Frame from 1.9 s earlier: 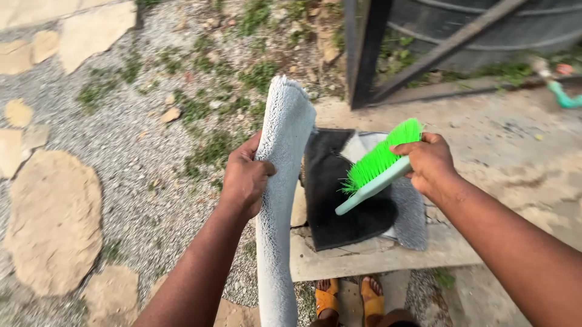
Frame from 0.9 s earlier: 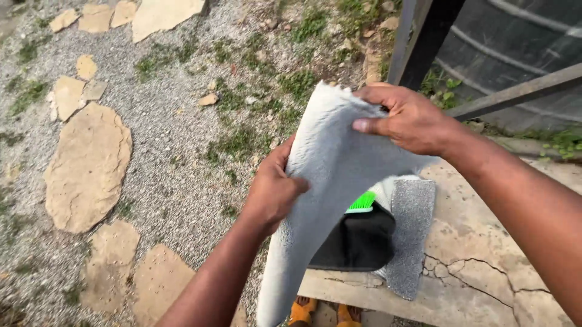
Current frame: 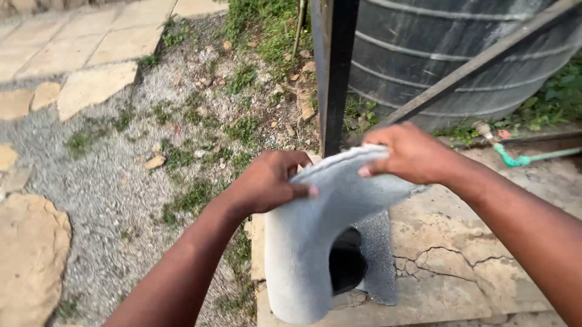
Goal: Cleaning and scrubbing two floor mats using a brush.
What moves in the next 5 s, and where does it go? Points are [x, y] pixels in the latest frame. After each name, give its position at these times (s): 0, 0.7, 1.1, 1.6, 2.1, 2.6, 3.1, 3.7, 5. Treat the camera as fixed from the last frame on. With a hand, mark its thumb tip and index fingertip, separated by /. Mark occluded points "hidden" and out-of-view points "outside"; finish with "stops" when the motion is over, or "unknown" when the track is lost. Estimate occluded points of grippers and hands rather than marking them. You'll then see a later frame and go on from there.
light grey fluffy mat with white backing: [318, 209] [315, 171] [339, 184] [318, 171] [316, 155] [319, 132] [297, 138] [322, 172] [316, 176]
left hand: [316, 194]/[311, 177] [296, 137]/[286, 125] [271, 105]/[262, 99] [240, 90]/[235, 93] [282, 93]/[263, 35] [287, 86]/[289, 67] [249, 87]/[252, 64] [323, 114]/[322, 73] [313, 136]/[338, 87]
right hand: [359, 175]/[363, 159] [376, 146]/[380, 141] [386, 182]/[392, 154] [404, 150]/[414, 135] [336, 86]/[316, 71] [344, 102]/[351, 58] [351, 108]/[350, 79] [316, 127]/[334, 88] [334, 168]/[331, 123]

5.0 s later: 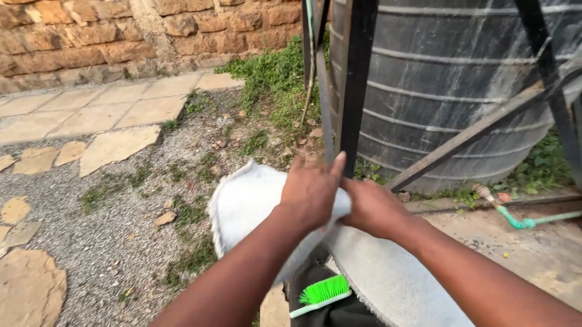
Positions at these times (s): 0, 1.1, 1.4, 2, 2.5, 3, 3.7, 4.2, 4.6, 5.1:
light grey fluffy mat with white backing: [323, 232] [336, 229] [361, 240] [340, 233] [370, 243] [475, 264] outside outside outside outside
left hand: [320, 195]/[341, 154] [309, 222]/[310, 211] [319, 229]/[325, 215] [307, 222]/[313, 209] [310, 234]/[314, 209] [411, 229]/[420, 215] outside outside outside outside
right hand: [340, 225]/[335, 184] [381, 229]/[367, 195] [369, 222]/[362, 208] [432, 229]/[423, 201] [534, 255]/[524, 241] outside outside outside outside outside

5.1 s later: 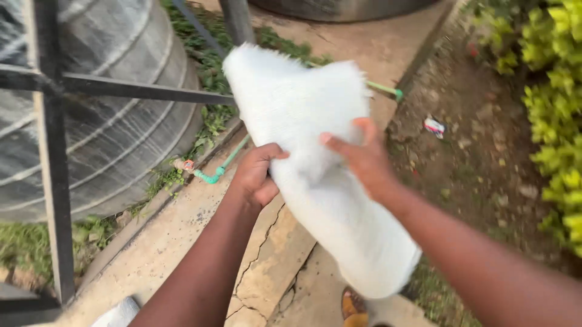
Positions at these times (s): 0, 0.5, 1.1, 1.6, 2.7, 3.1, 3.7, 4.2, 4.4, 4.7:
light grey fluffy mat with white backing: [323, 173] [335, 92] [342, 97] [328, 64] [328, 66] [324, 80] [323, 94] [317, 99] stops
left hand: [285, 154]/[298, 135] [304, 67]/[316, 47] [305, 49]/[295, 58] [303, 30]/[294, 35] [325, 30]/[306, 3] [308, 52]/[289, 29] [311, 68]/[281, 74] [304, 70]/[283, 62] [302, 73]/[283, 62] [305, 77]/[282, 64]
right hand: [327, 138]/[350, 123] [395, 9]/[361, 20] outside outside [343, 15]/[332, 11] [328, 33]/[321, 28] [316, 45]/[308, 43] [316, 49]/[303, 38] [314, 49]/[301, 38] [312, 54]/[299, 44]

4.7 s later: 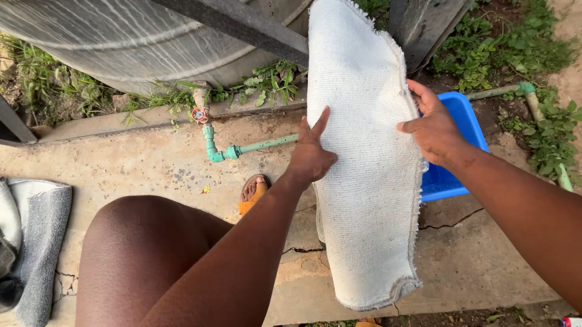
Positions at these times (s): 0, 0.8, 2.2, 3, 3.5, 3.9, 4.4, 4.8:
light grey fluffy mat with white backing: [366, 154] [346, 159] [341, 167] [341, 167] [341, 167] hidden hidden hidden
left hand: [332, 160]/[324, 105] [342, 156]/[331, 128] [345, 208]/[334, 155] outside unknown
right hand: [397, 127]/[404, 84] [336, 161]/[354, 125] [352, 188]/[379, 132] outside unknown

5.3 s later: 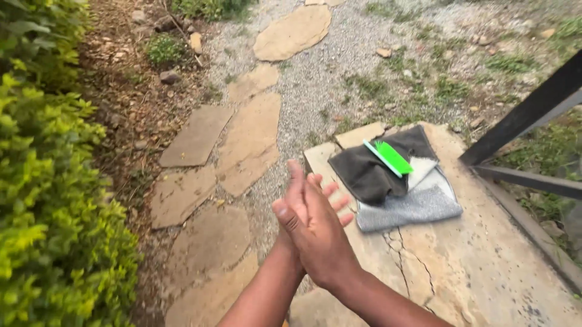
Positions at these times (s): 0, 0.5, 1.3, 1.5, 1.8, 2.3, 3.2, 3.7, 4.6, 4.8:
left hand: [286, 169]/[317, 173] [320, 119]/[321, 119] [419, 87]/[411, 92] [411, 64]/[412, 86] [417, 34]/[437, 61] [421, 40]/[425, 75] [450, 68]/[444, 99] [462, 82]/[448, 107] [426, 123]/[417, 125] [419, 129]/[410, 128]
right hand: [281, 206]/[300, 174] [319, 112]/[313, 117] [429, 75]/[416, 76] [411, 43]/[417, 55] [426, 48]/[414, 66] [414, 71]/[421, 88] [436, 98]/[443, 112] [435, 108]/[443, 120] [413, 135]/[419, 149] [413, 136]/[419, 150]

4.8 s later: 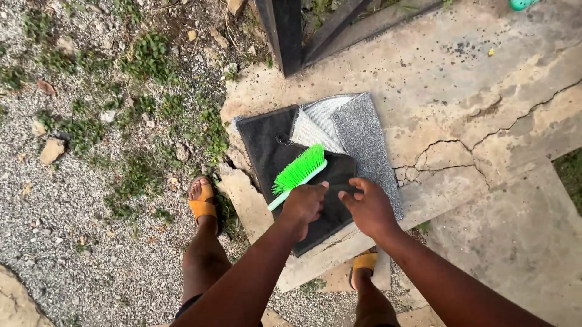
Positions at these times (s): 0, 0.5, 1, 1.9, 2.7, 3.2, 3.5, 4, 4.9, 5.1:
green scrubbing brush: [299, 174] [299, 174] [299, 174] [325, 158] [370, 138] [390, 144] [400, 144] [493, 152] hidden hidden
grey speckled mat: [364, 145] [364, 145] [364, 145] [364, 145] [364, 145] [396, 156] [396, 161] [386, 176] [358, 298] outside
left hand: [327, 183]/[323, 196] [326, 181]/[321, 193] [319, 196]/[293, 182] [319, 198]/[291, 176] [363, 167]/[355, 163] [373, 174]/[371, 182] [379, 181]/[374, 187] [389, 189]/[374, 188] outside outside
right hand: [341, 194]/[353, 182] [342, 186]/[354, 176] [338, 176]/[355, 164] [347, 196]/[357, 188] [354, 179]/[346, 179] [379, 197]/[382, 182] [378, 205]/[381, 185] [394, 186]/[394, 170] outside/[205, 249] outside

